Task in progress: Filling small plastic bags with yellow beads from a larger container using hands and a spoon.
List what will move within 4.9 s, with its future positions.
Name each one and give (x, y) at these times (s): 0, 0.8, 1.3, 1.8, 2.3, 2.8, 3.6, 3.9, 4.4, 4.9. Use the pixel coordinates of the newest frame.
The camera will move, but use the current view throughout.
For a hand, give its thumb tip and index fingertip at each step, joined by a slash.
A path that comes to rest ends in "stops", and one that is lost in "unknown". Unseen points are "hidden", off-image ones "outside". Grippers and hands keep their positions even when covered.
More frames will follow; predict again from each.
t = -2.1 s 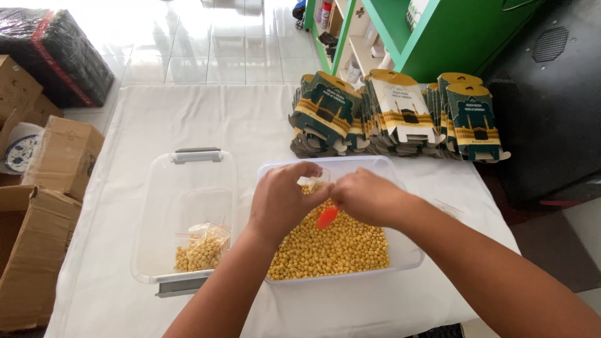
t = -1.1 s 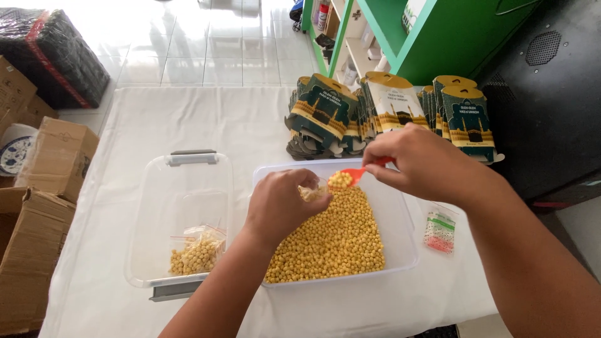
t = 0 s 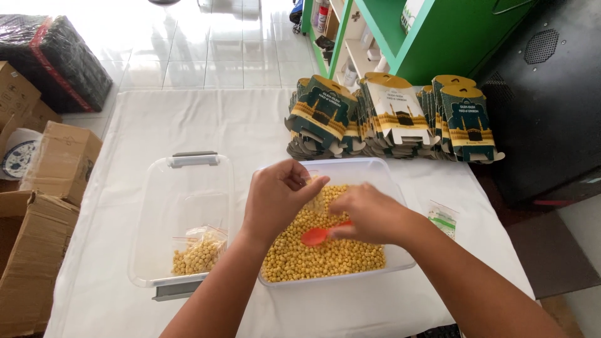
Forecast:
small clear zip bag: (315, 192) (322, 188) (320, 193) (323, 197) (324, 207) (324, 208) (326, 206) (325, 205) (323, 205) (324, 200)
left hand: (326, 183)/(309, 186) (324, 179)/(321, 170) (322, 180)/(324, 175) (326, 189)/(325, 166) (319, 202)/(321, 158) (320, 202)/(322, 159) (325, 195)/(321, 193) (323, 191)/(321, 194) (324, 191)/(321, 195) (326, 187)/(321, 187)
right hand: (329, 233)/(331, 220) (335, 179)/(330, 178) (328, 188)/(327, 182) (323, 196)/(328, 194) (329, 207)/(330, 183) (328, 205)/(333, 185) (330, 200)/(329, 202) (332, 197)/(328, 199) (328, 197)/(331, 202) (332, 190)/(329, 194)

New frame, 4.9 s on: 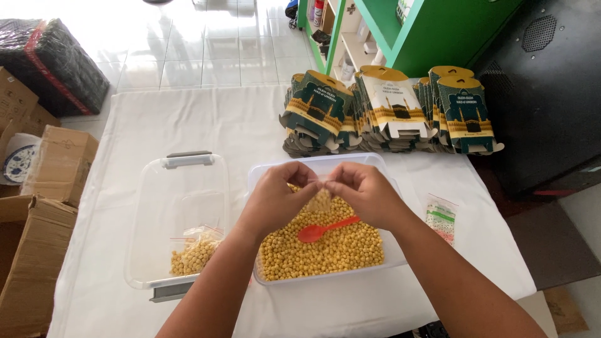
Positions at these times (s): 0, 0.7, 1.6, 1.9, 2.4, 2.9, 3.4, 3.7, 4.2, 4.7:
small clear zip bag: (319, 197) (318, 189) (318, 184) (318, 185) (179, 208) (178, 237) (196, 233) stops
small clear zip bag: hidden hidden hidden hidden (225, 285) (225, 285) (225, 285) (234, 278) (231, 280) (242, 296)
left hand: (320, 184)/(316, 184) (315, 177)/(316, 174) (312, 173)/(314, 174) (313, 174)/(311, 175) (177, 191)/(183, 185) (169, 230)/(172, 216) (181, 245)/(185, 236) (237, 299)/(233, 294) (220, 300)/(220, 300) (230, 296)/(241, 293)
right hand: (328, 186)/(324, 190) (324, 181)/(326, 176) (326, 175)/(331, 178) (329, 174)/(332, 174) (311, 194)/(317, 176) (312, 199)/(314, 186) (313, 200)/(316, 190) (314, 204)/(319, 197) stops

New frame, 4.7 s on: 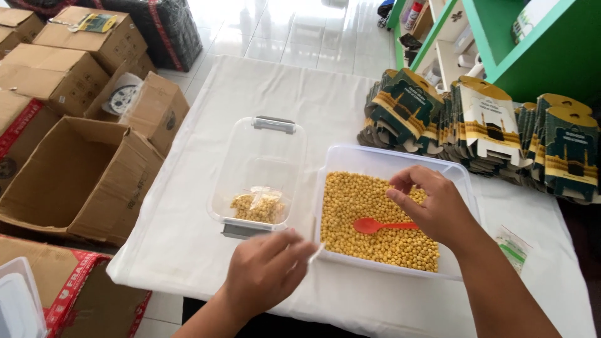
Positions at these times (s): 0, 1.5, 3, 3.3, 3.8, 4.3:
small clear zip bag: (314, 253) (398, 184) (392, 184) (396, 184) (390, 182) (392, 179)
left hand: (304, 249)/(314, 249) (406, 180)/(402, 180) (401, 200)/(414, 161) (402, 198)/(405, 173) (404, 195)/(403, 168) (401, 188)/(404, 162)
right hand: (390, 192)/(392, 190) (396, 186)/(401, 191) (402, 183)/(412, 182) (404, 179)/(410, 183) (408, 177)/(404, 174) (404, 179)/(402, 184)

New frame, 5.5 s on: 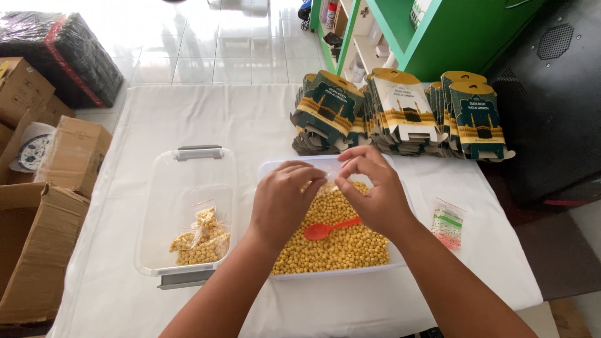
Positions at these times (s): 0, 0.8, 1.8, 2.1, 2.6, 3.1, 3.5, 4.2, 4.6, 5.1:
red plastic spoon: (331, 227) (331, 227) (325, 227) (345, 210) (341, 169) (332, 224) (340, 233) (356, 169) (343, 167) (335, 219)
small clear zip bag: (327, 184) (317, 181) (313, 181) (313, 184) (316, 188) (314, 185) (313, 184) (316, 187) (315, 189) (315, 178)
left hand: (321, 181)/(323, 175) (325, 184)/(323, 163) (317, 188)/(319, 167) (318, 194)/(318, 172) (326, 197)/(319, 174) (326, 194)/(316, 173) (327, 195)/(314, 173) (326, 196)/(317, 175) (326, 195)/(317, 175) (330, 184)/(317, 170)
right hand: (336, 178)/(339, 181) (348, 174)/(337, 169) (331, 213)/(329, 218) (352, 197)/(351, 206) (353, 158)/(365, 167) (343, 207)/(347, 211) (350, 222)/(352, 227) (366, 153)/(372, 161) (357, 150)/(366, 161) (347, 206)/(349, 210)

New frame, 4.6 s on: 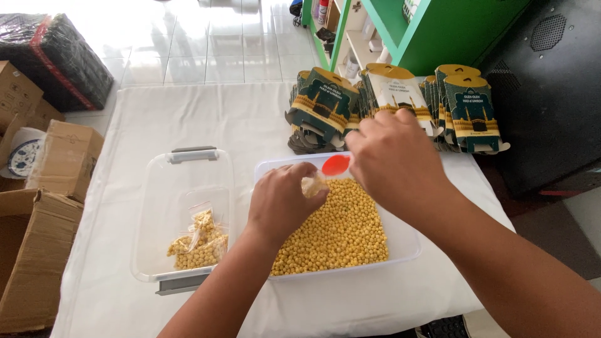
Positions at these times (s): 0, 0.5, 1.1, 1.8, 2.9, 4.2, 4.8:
red plastic spoon: (341, 163) (334, 216) (345, 220) (335, 163) (333, 224) stops
small clear zip bag: (313, 186) (312, 175) (310, 181) (313, 184) (315, 181) (320, 175) (322, 182)
left hand: (324, 192)/(314, 172) (328, 181)/(315, 167) (324, 192)/(315, 171) (322, 193)/(312, 170) (328, 177)/(307, 168) (312, 162)/(314, 161) (320, 169)/(322, 168)
right hand: (354, 146)/(363, 157) (346, 203)/(347, 206) (354, 208)/(352, 214) (352, 150)/(359, 162) (311, 195)/(319, 193) (332, 164)/(334, 167) (324, 173)/(327, 174)

